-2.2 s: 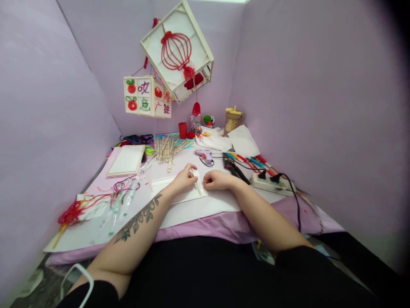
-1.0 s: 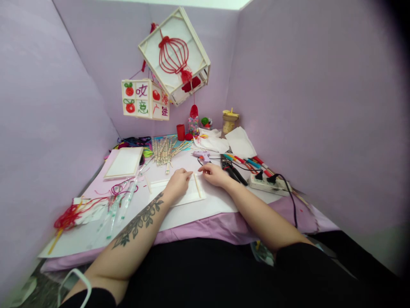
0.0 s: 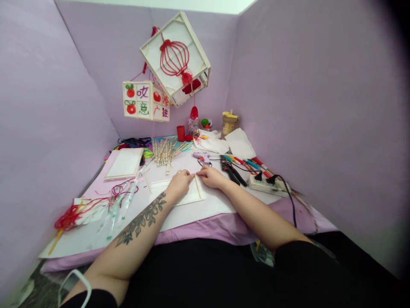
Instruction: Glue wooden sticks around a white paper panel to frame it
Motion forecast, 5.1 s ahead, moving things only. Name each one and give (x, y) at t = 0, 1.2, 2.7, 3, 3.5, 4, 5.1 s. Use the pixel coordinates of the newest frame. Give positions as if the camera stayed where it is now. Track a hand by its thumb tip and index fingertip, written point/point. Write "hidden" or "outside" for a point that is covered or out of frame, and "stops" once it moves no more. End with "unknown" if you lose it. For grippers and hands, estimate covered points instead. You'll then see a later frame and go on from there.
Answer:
left hand: (188, 179)/(195, 176) (185, 183)/(193, 179) (194, 183)/(197, 182) (189, 187)/(198, 185) (201, 195)/(203, 197) (201, 195)/(203, 199) (199, 190)/(196, 190)
right hand: (202, 177)/(195, 175) (205, 175)/(198, 173) (204, 176)/(197, 174) (205, 176)/(197, 173) (205, 176)/(197, 174) (206, 173)/(198, 170) (184, 223)/(186, 204)

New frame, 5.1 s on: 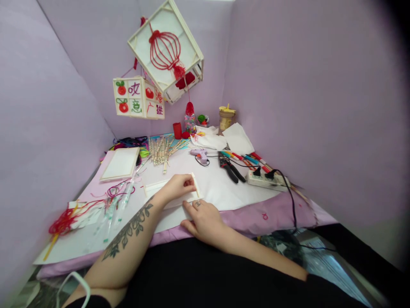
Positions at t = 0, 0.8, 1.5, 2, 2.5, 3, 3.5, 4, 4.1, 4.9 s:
left hand: (196, 188)/(193, 188) (167, 175)/(168, 174) (162, 180)/(165, 179) (186, 171)/(186, 173) (187, 175)/(188, 171) (186, 175)/(187, 168) (186, 175)/(187, 169) (187, 177)/(187, 170) stops
right hand: (182, 223)/(184, 203) (182, 221)/(184, 206) (180, 220)/(181, 205) (180, 220)/(181, 205) (206, 206)/(201, 206) (205, 207)/(197, 201) (205, 205)/(197, 195) (201, 186)/(196, 181) (200, 186)/(196, 181) (200, 182)/(196, 181)

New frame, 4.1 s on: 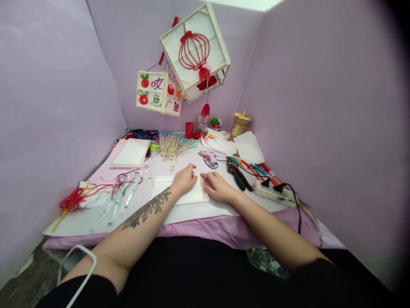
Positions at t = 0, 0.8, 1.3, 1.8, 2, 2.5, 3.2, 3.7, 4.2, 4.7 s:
left hand: (195, 176)/(196, 168) (195, 176)/(196, 169) (195, 177)/(196, 169) (195, 177)/(196, 169) (194, 176)/(197, 173) (197, 177)/(199, 177) (196, 177)/(198, 171) stops
right hand: (207, 187)/(203, 181) (207, 183)/(203, 181) (207, 182)/(204, 182) (206, 183)/(203, 182) (206, 183)/(202, 183) (205, 184)/(200, 180) (201, 198)/(200, 178) (202, 192)/(202, 179) stops

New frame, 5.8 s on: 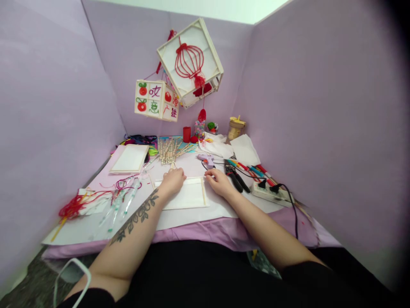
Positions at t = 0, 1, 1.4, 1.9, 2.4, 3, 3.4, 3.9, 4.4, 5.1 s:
wooden stick: (152, 186) (152, 186) (152, 186) (150, 170) (158, 161) (174, 170) (172, 170) (169, 171) (184, 184) (180, 187)
left hand: (184, 176)/(183, 178) (173, 175)/(174, 178) (154, 182)/(161, 176) (154, 184)/(149, 176) (157, 165)/(159, 169) (175, 177)/(176, 177) (174, 179)/(174, 180) (169, 177)/(170, 174) (185, 182)/(189, 185) (180, 187)/(185, 186)
right hand: (208, 176)/(205, 176) (209, 175)/(206, 174) (211, 177)/(206, 176) (211, 177)/(207, 176) (210, 177)/(207, 176) (210, 178)/(207, 178) (211, 176)/(207, 179) (211, 176)/(206, 175) (207, 181)/(202, 183) (204, 182)/(203, 186)

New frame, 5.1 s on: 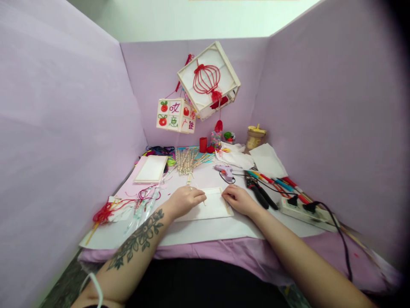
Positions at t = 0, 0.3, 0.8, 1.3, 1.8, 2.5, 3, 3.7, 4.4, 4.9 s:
stick-framed paper panel: (151, 169) (151, 169) (153, 166) (151, 155) (150, 162) (147, 173) stops
wooden stick: (202, 200) (220, 212) (249, 175) (239, 179) (235, 182) (221, 189) (215, 211) (217, 214) stops
left hand: (201, 199)/(205, 198) (216, 214)/(224, 216) (165, 172)/(157, 171) (152, 163)/(146, 164) unknown
right hand: (225, 195)/(223, 199) (222, 201)/(215, 198) (242, 180)/(236, 183) (239, 181)/(234, 186) (235, 183)/(232, 188) (227, 192)/(227, 195) (233, 192)/(231, 183) (231, 193)/(229, 191) (247, 210)/(242, 207) (242, 214)/(232, 209)

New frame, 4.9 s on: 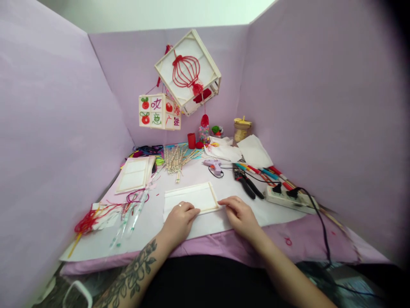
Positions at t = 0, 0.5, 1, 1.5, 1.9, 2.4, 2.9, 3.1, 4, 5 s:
wooden stick: (206, 210) (205, 212) (200, 213) (200, 213) (200, 213) (202, 213) (211, 211) (211, 211) (204, 210) (187, 195)
left hand: (195, 214)/(201, 212) (195, 214)/(201, 212) (163, 199)/(170, 195) (185, 216)/(188, 217) (186, 215)/(187, 220) (184, 216)/(187, 221) (177, 189)/(179, 190) (177, 188)/(179, 191) (188, 204)/(191, 206) (189, 202)/(187, 198)
right hand: (229, 207)/(219, 204) (222, 212)/(212, 209) (221, 212)/(212, 209) (221, 212)/(213, 209) (220, 212)/(212, 210) (201, 238)/(190, 220) (187, 242)/(186, 217) (185, 242)/(186, 217) (189, 240)/(187, 218) (216, 223)/(210, 218)

